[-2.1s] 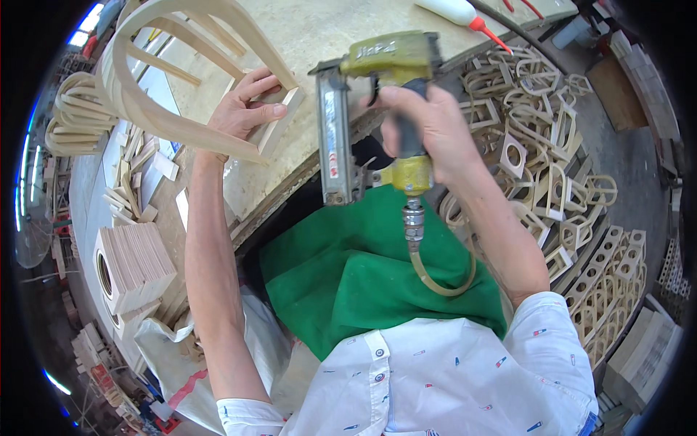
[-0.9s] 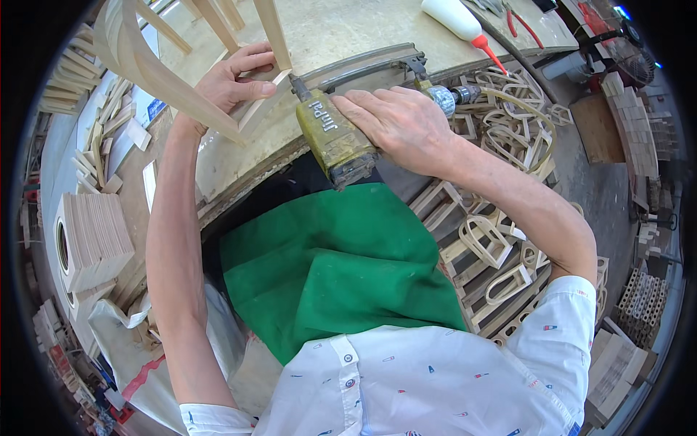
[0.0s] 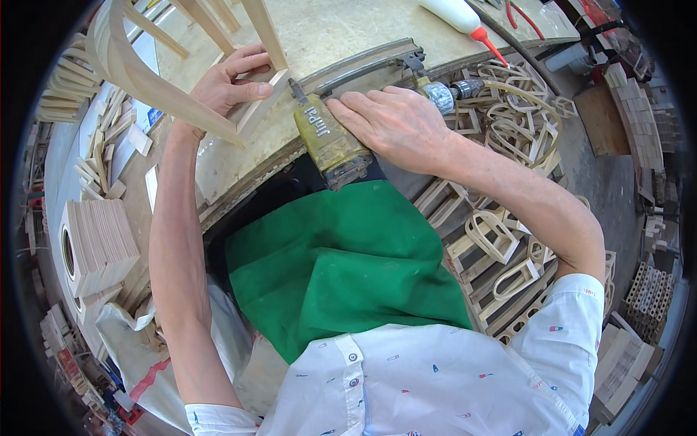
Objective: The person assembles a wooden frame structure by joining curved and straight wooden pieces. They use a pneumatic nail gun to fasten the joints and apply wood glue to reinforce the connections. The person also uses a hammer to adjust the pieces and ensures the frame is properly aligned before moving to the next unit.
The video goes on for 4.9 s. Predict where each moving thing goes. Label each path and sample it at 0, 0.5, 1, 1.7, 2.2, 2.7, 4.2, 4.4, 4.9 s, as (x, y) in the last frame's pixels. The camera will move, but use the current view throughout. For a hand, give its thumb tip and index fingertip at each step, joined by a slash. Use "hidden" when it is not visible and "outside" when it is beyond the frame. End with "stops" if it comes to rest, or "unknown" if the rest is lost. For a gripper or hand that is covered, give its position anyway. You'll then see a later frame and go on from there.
yellow-green pneumatic nail gun: (359, 111) (362, 97) (364, 18) (358, 26) stops
short pale wooden strip: (151, 186) (151, 186) (151, 186) (151, 186) (158, 193) (226, 217) (261, 119) stops
left hand: (270, 89)/(277, 58) (271, 86)/(279, 52) (181, 130)/(168, 112) (214, 133)/(199, 131) (167, 200)/(154, 204) (230, 207)/(227, 189) (244, 147)/(238, 125) (248, 147)/(246, 121) (251, 146)/(253, 125)
right hand: (359, 125)/(341, 103) (363, 106)/(353, 83) outside/(367, 6) (265, 116)/(271, 90) (288, 74)/(287, 60) (253, 198)/(234, 184) (280, 120)/(266, 110) stops

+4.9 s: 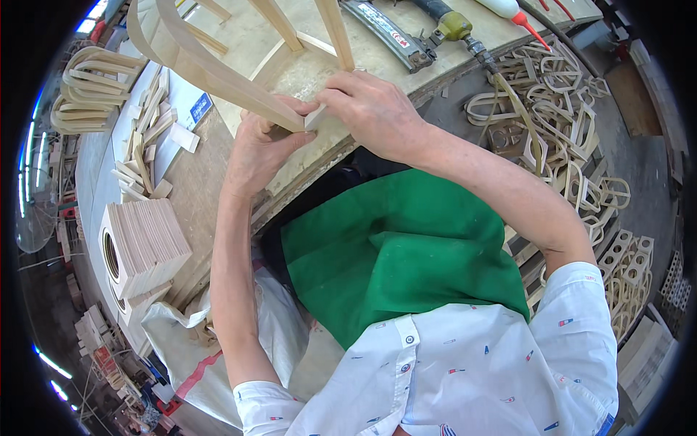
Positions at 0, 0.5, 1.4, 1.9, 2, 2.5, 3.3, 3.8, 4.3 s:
arched wooden frame: (245, 46) (248, 47) (251, 54) (255, 55) (257, 55) (256, 56) (256, 58) (250, 50) (242, 34)
yellow-green pneumatic nail gun: (414, 20) (404, 16) (414, 146) (377, 170) (378, 171) (375, 172) (374, 175) (383, 171) (427, 42)
short pale wooden strip: (321, 110) (334, 100) stops
left hand: (312, 135)/(314, 113) (307, 137)/(311, 112) (311, 134)/(311, 108) (310, 132)/(312, 105) (309, 132)/(312, 105) (309, 132)/(311, 105) (310, 136)/(315, 103) (302, 137)/(312, 104) (322, 86)/(321, 61)
right hand: (339, 110)/(329, 100) (409, 4)/outside (435, 131)/(416, 135) (400, 161)/(386, 162) (400, 163)/(383, 160) (399, 168)/(380, 163) (396, 169)/(376, 162) (407, 156)/(386, 156) (441, 13)/(428, 24)

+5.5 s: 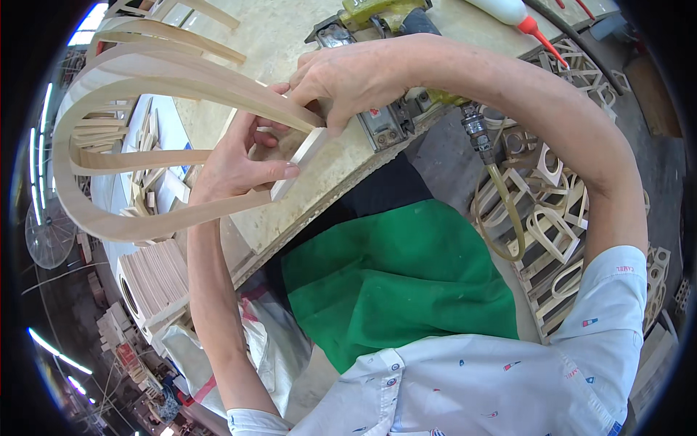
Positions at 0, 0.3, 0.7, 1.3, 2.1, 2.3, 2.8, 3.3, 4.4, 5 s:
arched wooden frame: (180, 125) (182, 127) (182, 125) (179, 121) (185, 130) (185, 116) (196, 104) (195, 103) (228, 107) (230, 108)
yellow-green pneumatic nail gun: (387, 38) (387, 38) (387, 38) (387, 38) (398, 82) (398, 67) (438, 138) (408, 165) (420, 178) (399, 175)
left hand: (297, 169)/(284, 90) (298, 169)/(285, 92) (307, 160)/(298, 95) (309, 155)/(300, 89) (306, 151)/(296, 80) (305, 145)/(293, 73) (312, 143)/(309, 74) (311, 141)/(306, 72) (315, 142)/(322, 89) (316, 141)/(322, 88)
right hand: (337, 131)/(320, 122) (338, 131)/(329, 118) (331, 134)/(329, 118) (328, 131)/(326, 114) outside (404, 24)/(423, 20) (446, 101)/(433, 114) (422, 134)/(412, 139) (450, 198)/(411, 159) (409, 198)/(376, 165)

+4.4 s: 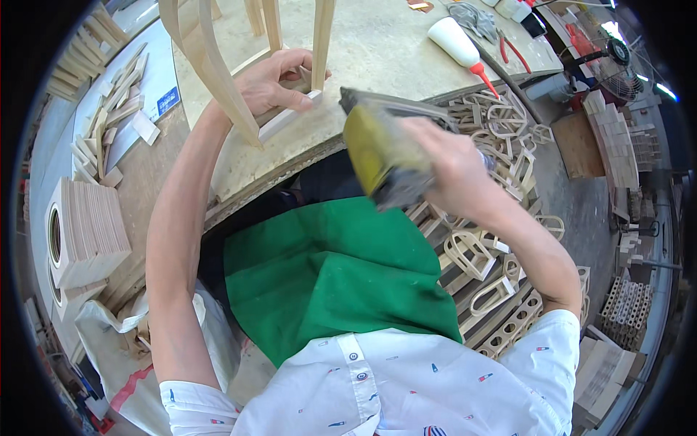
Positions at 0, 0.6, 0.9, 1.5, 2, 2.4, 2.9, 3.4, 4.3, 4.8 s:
arched wooden frame: (251, 57) (252, 59) (251, 60) (248, 60) (250, 57) (244, 55) (248, 41) (248, 50) (244, 56) (245, 60)
yellow-green pneumatic nail gun: (397, 142) (376, 143) (374, 146) (371, 149) (407, 137) (353, 178) (345, 174) (339, 178) stops
short pale wooden strip: (289, 116) (289, 116) (290, 117) (288, 117) (290, 116) (295, 112) (306, 101) stops
left hand: (311, 108)/(325, 74) (312, 108)/(325, 74) (312, 108)/(325, 74) (313, 109)/(324, 73) (264, 73)/(268, 46) (251, 137)/(253, 110) (263, 130)/(262, 107) (266, 131)/(266, 110) stops
right hand: (416, 161)/(399, 122) (380, 164)/(364, 129) (377, 165)/(363, 133) (374, 166)/(361, 135) (405, 140)/(403, 131) (378, 153)/(353, 152) (369, 149)/(345, 151) (364, 155)/(341, 156) (364, 157)/(342, 159) (360, 162)/(339, 168)

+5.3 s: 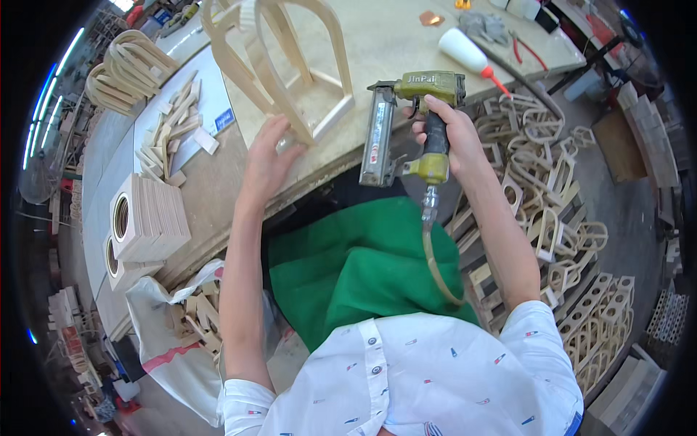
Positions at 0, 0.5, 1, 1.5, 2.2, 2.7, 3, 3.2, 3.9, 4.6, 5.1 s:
arched wooden frame: (281, 65) (282, 69) (302, 63) (255, 66) (245, 102) (292, 86) (299, 93) (296, 94) (302, 96) (305, 101) (305, 93)
yellow-green pneumatic nail gun: (412, 122) (393, 60) (387, 46) stops
white glue bottle with red nozzle: (467, 53) (467, 53) (467, 53) (467, 53) (452, 48) hidden hidden hidden hidden outside outside
left hand: (298, 145)/(295, 115) (265, 169)/(253, 147) (307, 127)/(305, 112) (239, 136)/(235, 97) (211, 161)/(207, 142) (229, 130)/(231, 106) (226, 133)/(232, 107) (224, 135)/(230, 108) (226, 129)/(232, 101) stops
right hand: (428, 97)/(413, 100) (403, 44)/(403, 56) (414, 36)/(406, 48) (309, 62)/(300, 54) (452, 62)/(459, 48) unknown

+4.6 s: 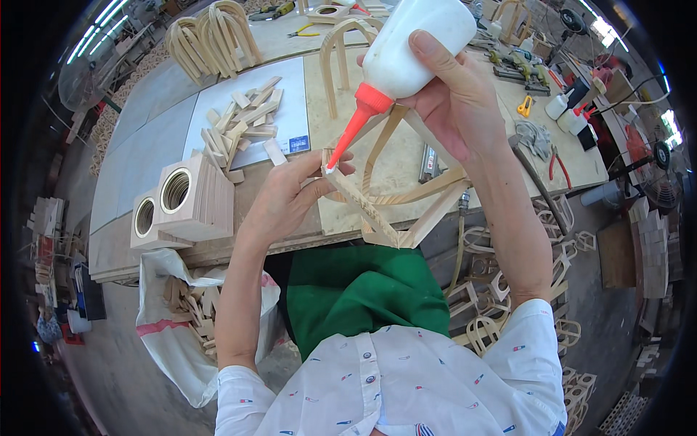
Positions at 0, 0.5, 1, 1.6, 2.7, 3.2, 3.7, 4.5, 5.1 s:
arched wooden frame: (392, 180) (394, 173) (383, 171) (376, 172) (368, 161) (368, 159) (365, 157) (376, 156) (379, 154)
white glue bottle with red nozzle: (412, 49) (438, 37) (489, 37) (508, 47) (558, 103) (557, 109) (561, 114) (549, 135) (551, 142)
left hand: (333, 179)/(343, 155) (333, 180)/(342, 157) (325, 181)/(334, 158) (322, 183)/(330, 164) (319, 176)/(326, 159) (319, 176)/(326, 161) (319, 176)/(323, 155) (327, 174)/(333, 150) (331, 173)/(335, 149)
right hand: (424, 31)/(393, 28) (445, 26)/(421, 19) (488, 29)/(469, 17) (487, 31)/(484, 17) (558, 94)/(539, 74) (555, 99)/(534, 82) (564, 106)/(544, 88) (558, 123)/(529, 97) (557, 135)/(529, 104)

